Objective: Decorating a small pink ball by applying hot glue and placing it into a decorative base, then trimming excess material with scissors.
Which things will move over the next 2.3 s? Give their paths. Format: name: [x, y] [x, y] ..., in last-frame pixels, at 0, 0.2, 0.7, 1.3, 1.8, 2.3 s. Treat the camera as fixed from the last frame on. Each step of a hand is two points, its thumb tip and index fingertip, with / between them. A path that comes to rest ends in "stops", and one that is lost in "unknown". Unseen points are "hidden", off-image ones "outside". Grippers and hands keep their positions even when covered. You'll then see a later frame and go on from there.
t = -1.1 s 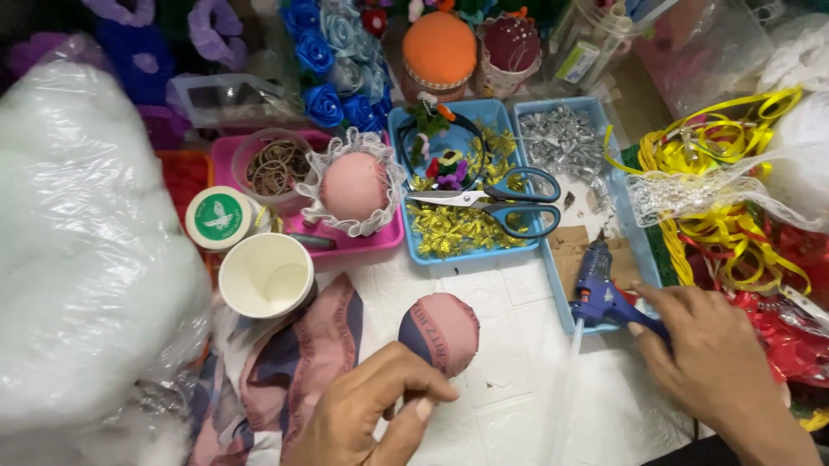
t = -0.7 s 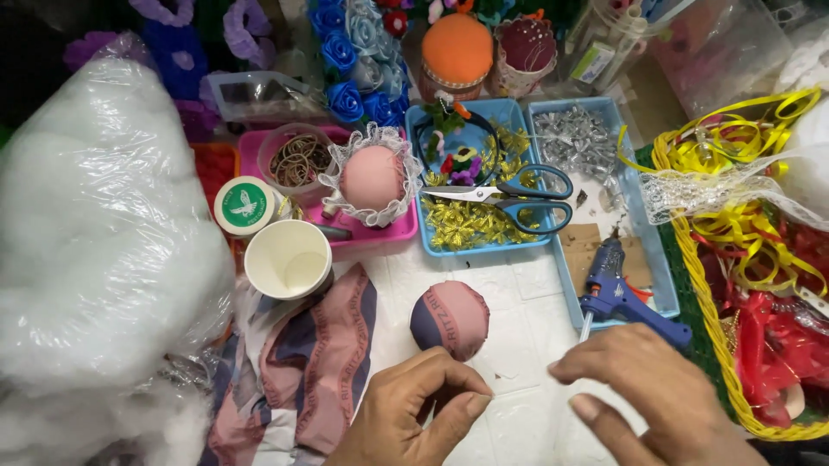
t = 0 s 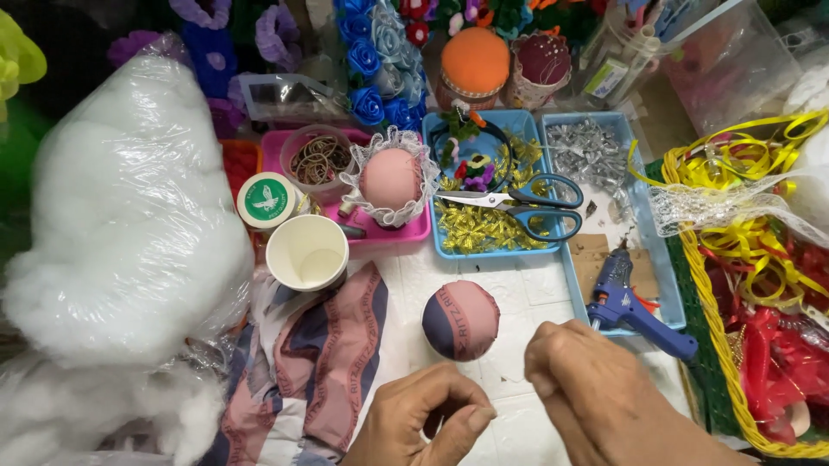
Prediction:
pink and navy fabric ball in a black paper cup: [460, 320] [460, 320] [471, 324] [505, 323] [500, 319] [479, 322]
left hand: [487, 406]/[483, 420] [407, 378]/[406, 358] [486, 364]/[461, 289] [518, 346]/[481, 287] [499, 353]/[475, 281] [493, 348]/[463, 278]
right hand: [539, 371]/[541, 387] [575, 354]/[592, 378] [524, 341]/[504, 293] [513, 378]/[504, 293] [628, 292]/[544, 200] [628, 300]/[597, 189]

